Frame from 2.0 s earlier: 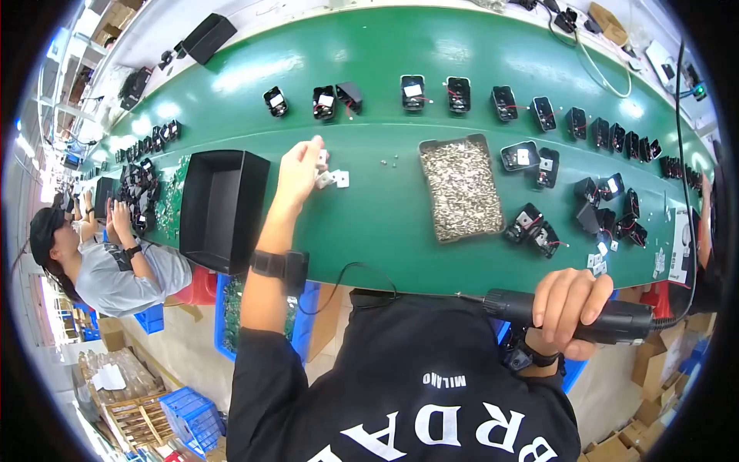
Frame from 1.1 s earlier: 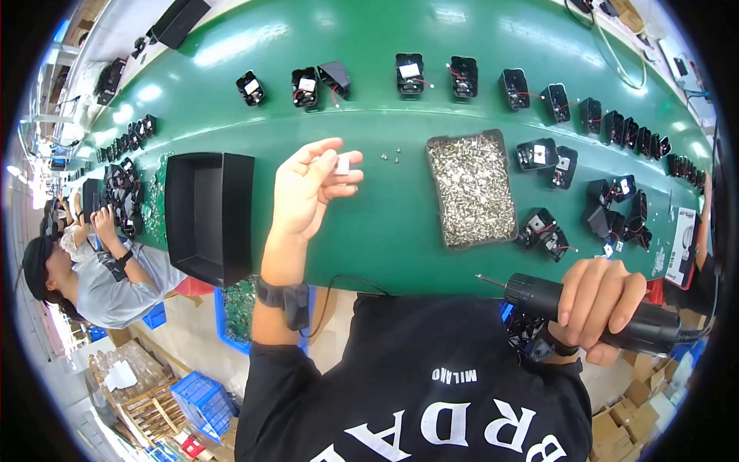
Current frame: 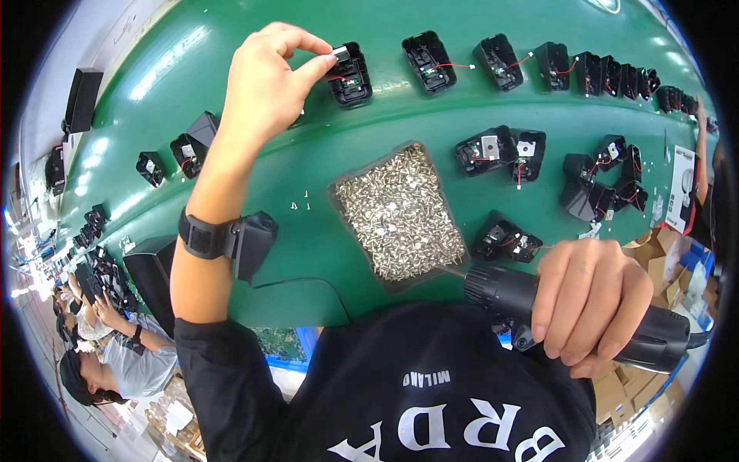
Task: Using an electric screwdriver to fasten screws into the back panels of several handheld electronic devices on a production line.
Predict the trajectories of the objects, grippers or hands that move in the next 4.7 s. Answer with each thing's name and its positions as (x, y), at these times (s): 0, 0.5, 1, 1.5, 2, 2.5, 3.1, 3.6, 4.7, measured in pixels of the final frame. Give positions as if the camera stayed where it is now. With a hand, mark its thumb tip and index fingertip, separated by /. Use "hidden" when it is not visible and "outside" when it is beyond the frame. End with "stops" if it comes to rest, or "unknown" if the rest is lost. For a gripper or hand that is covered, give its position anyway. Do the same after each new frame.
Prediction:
black electric screwdriver: (580, 312) (589, 261) (580, 256) outside outside (358, 18) (534, 253) (580, 299) (599, 297)
black plastic device housing: (349, 75) (349, 75) (342, 62) (324, 59) (331, 63) (333, 66) (293, 97) stops
small square metal plate: (341, 54) (359, 50) (351, 52) (335, 55) (335, 59) (330, 63) (284, 95) stops
small square metal plate: (255, 225) (255, 225) (255, 225) (255, 225) (255, 225) (255, 225) (255, 225) (223, 217) (361, 76)
left hand: (326, 57)/(320, 46) (345, 54)/(338, 46) (347, 56)/(326, 31) (358, 81)/(334, 34) (356, 84)/(335, 40) (351, 81)/(326, 52) (224, 218)/(218, 193) (224, 235)/(216, 220) (355, 79)/(346, 82)
right hand: (574, 371)/(599, 357) (589, 323)/(617, 299) (569, 350)/(629, 329) (344, 12)/outside (334, 19)/outside (295, 54)/(307, 2) (562, 378)/(647, 325) (591, 421)/(647, 388) (627, 378)/(631, 360)

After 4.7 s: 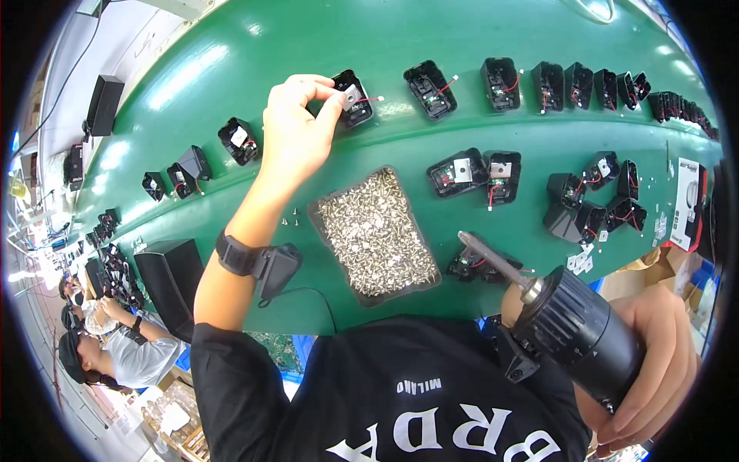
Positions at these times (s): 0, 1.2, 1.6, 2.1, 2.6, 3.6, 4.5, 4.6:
black electric screwdriver: (589, 344) (571, 340) (603, 318) (588, 319) (558, 316) (485, 326) (498, 310) (497, 309)
small square metal plate: (350, 96) (330, 100) stops
small silver screw: (284, 208) (284, 208) (284, 208) (287, 211) (291, 214) (371, 232) (377, 231) (377, 230)
left hand: (342, 100)/(334, 103) (309, 107)/(310, 87) (266, 218)/(265, 211) (282, 222)/(282, 213) (288, 219)/(285, 216) (350, 228)/(379, 231) (363, 216)/(384, 237) (363, 216)/(383, 237)
right hand: (604, 446)/(617, 422) (583, 443)/(604, 423) (617, 427)/(631, 415) (626, 424)/(632, 414) (614, 423)/(639, 404) (489, 448)/(566, 439) (510, 420)/(585, 404) (510, 417)/(585, 402)

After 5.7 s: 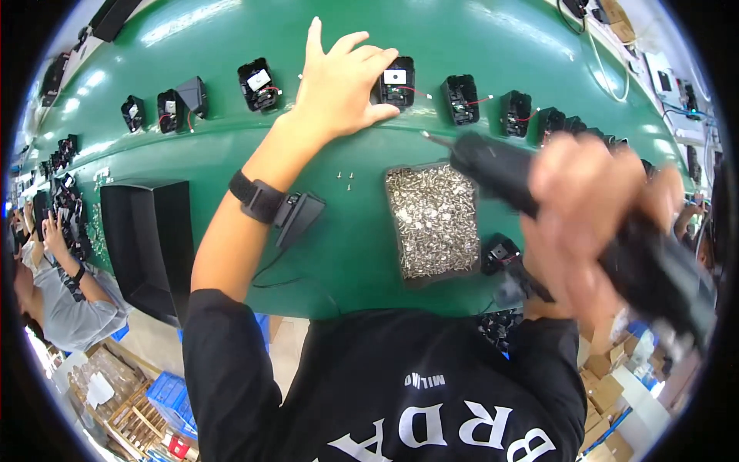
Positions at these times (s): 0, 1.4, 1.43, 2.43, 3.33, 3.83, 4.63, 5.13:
black electric screwdriver: (583, 219) (484, 55) (488, 49) (542, 326) (519, 333) (521, 327) (519, 326) (513, 331)
black plastic device housing: (395, 83) (389, 84) (391, 84) (360, 91) stops
black plastic device housing: (461, 99) (461, 99) (461, 99) (461, 99) (461, 99) (400, 105) (392, 108) (400, 106)
small square metal plate: (395, 76) (383, 76) (384, 75) (355, 89) stops
small square metal plate: hidden hidden hidden (266, 198) (418, 95) (407, 100) (395, 101) (398, 97)
left hand: (388, 105)/(393, 54) (387, 105)/(381, 67) (388, 104)/(382, 66) (264, 206)/(262, 196) (398, 100)/(390, 94) (391, 100)/(381, 94) (388, 104)/(391, 80) (359, 97)/(364, 63)
right hand: (566, 298)/(655, 198) (423, 68)/(434, 20) (426, 69)/(448, 22) (518, 352)/(538, 332) (489, 347)/(505, 334) (492, 343)/(509, 328) (487, 343)/(506, 324) (480, 345)/(499, 327)

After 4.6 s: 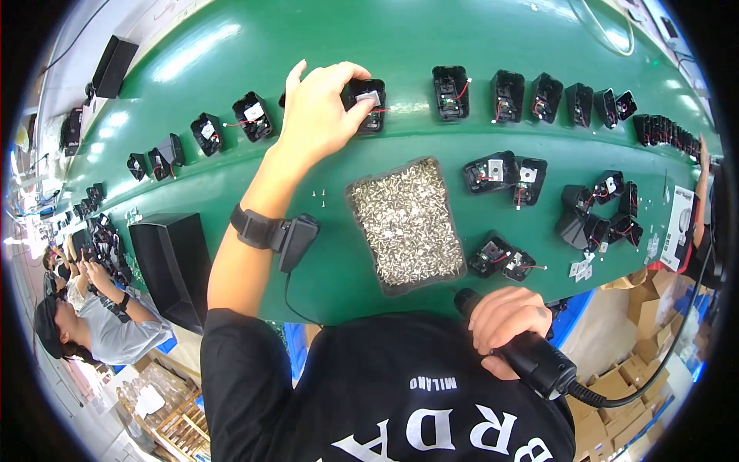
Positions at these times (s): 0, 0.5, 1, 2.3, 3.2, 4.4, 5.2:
black electric screwdriver: (516, 343) (506, 349) (507, 341) (489, 328) (420, 63) (427, 52) (535, 326)
black plastic device housing: (365, 107) (356, 105) (356, 105) (356, 105) (357, 101) (363, 100) (370, 94)
small silver screw: (314, 193) (314, 193) (314, 193) (363, 226) (271, 111) hidden hidden
left hand: (365, 103)/(363, 78) (324, 103)/(321, 69) (300, 205)/(299, 193) (353, 204)/(380, 224) (367, 131)/(357, 63) (378, 123)/(367, 77) (390, 111)/(372, 68)
right hand: (480, 359)/(495, 342) (469, 361)/(486, 345) (473, 354)/(489, 331) (490, 417)/(566, 404) (404, 106)/outside (383, 85)/(388, 27) (527, 389)/(618, 361)

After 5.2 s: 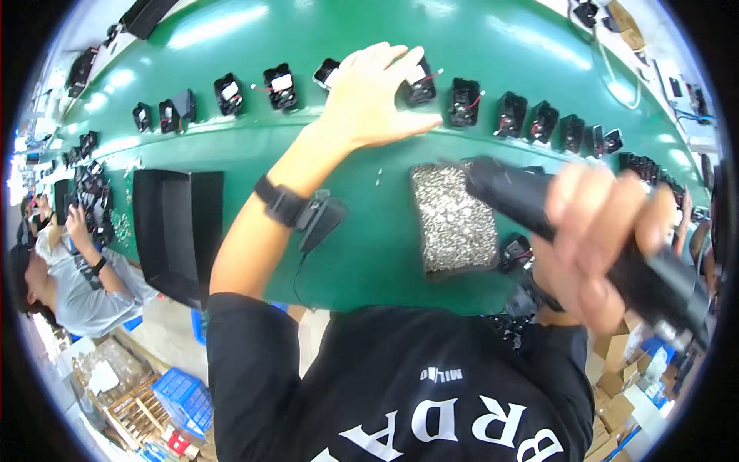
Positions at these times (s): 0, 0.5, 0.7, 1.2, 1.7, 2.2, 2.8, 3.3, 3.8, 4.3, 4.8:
black electric screwdriver: (589, 237) (537, 335) (554, 336) (542, 329) (539, 336) (533, 332) (545, 323) (552, 326) (573, 327) (583, 294) (578, 293)
black plastic device housing: (464, 103) (464, 103) (464, 103) (464, 103) (464, 103) (446, 105) (425, 101) stops
small square metal plate: (416, 74) (430, 81) stops
small square metal plate: hidden (293, 177) (293, 177) (387, 128) (449, 102) (443, 98) (430, 95) stops
small silver screw: (380, 171) (380, 171) (380, 171) (380, 171) (380, 171) (380, 171) (380, 171) (381, 173) (403, 168) (457, 220) (458, 220)
left hand: (422, 105)/(415, 63) (287, 194)/(291, 170) (294, 185)/(291, 166) (373, 135)/(380, 121) (439, 103)/(437, 91) (436, 95)/(449, 76) (374, 152)/(383, 143) (373, 177)/(378, 167) (400, 176)/(400, 170) (450, 208)/(453, 229) (454, 205)/(457, 226)
right hand: (584, 308)/(655, 240) (509, 359)/(531, 345) (530, 361)/(554, 349) (514, 338)/(528, 331) (521, 347)/(514, 336) (522, 344)/(508, 333) (512, 334)/(526, 319) (524, 339)/(537, 326) (558, 363)/(568, 350) (576, 353)/(629, 328) (565, 349)/(615, 329)

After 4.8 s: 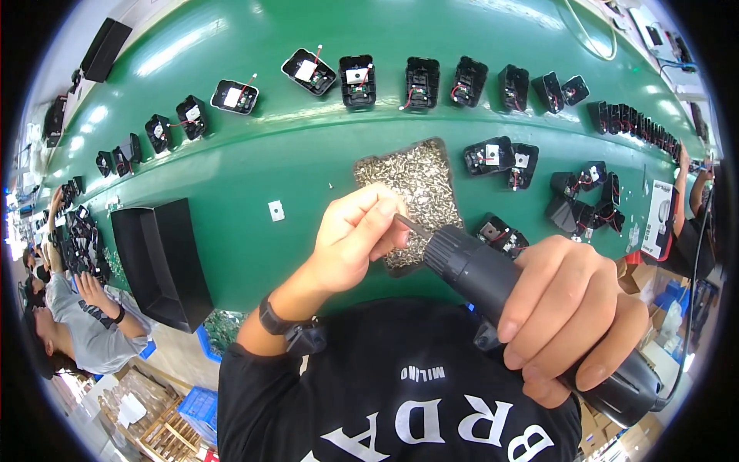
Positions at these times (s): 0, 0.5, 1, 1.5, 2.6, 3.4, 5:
black electric screwdriver: (537, 314) (532, 297) (525, 271) (460, 29) hidden outside (445, 72)
black plastic device housing: (358, 82) (358, 82) (358, 82) (369, 82) (370, 81) (361, 80) (335, 91)
small square metal plate: (357, 75) (357, 75) (357, 75) (357, 75) (361, 75) (353, 73) (331, 85)
small silver screw: (396, 215) (398, 201) (372, 179) (321, 69) hidden hidden hidden
left hand: (389, 199)/(400, 221) (393, 183)/(402, 213) (362, 169)/(360, 181) (364, 108)/(355, 52) (366, 105)/(352, 57) (358, 103)/(345, 55) (346, 123)/(325, 78)
right hand: (519, 383)/(583, 374) (518, 371)/(588, 357) (525, 388)/(616, 355) (423, 64)/outside unknown

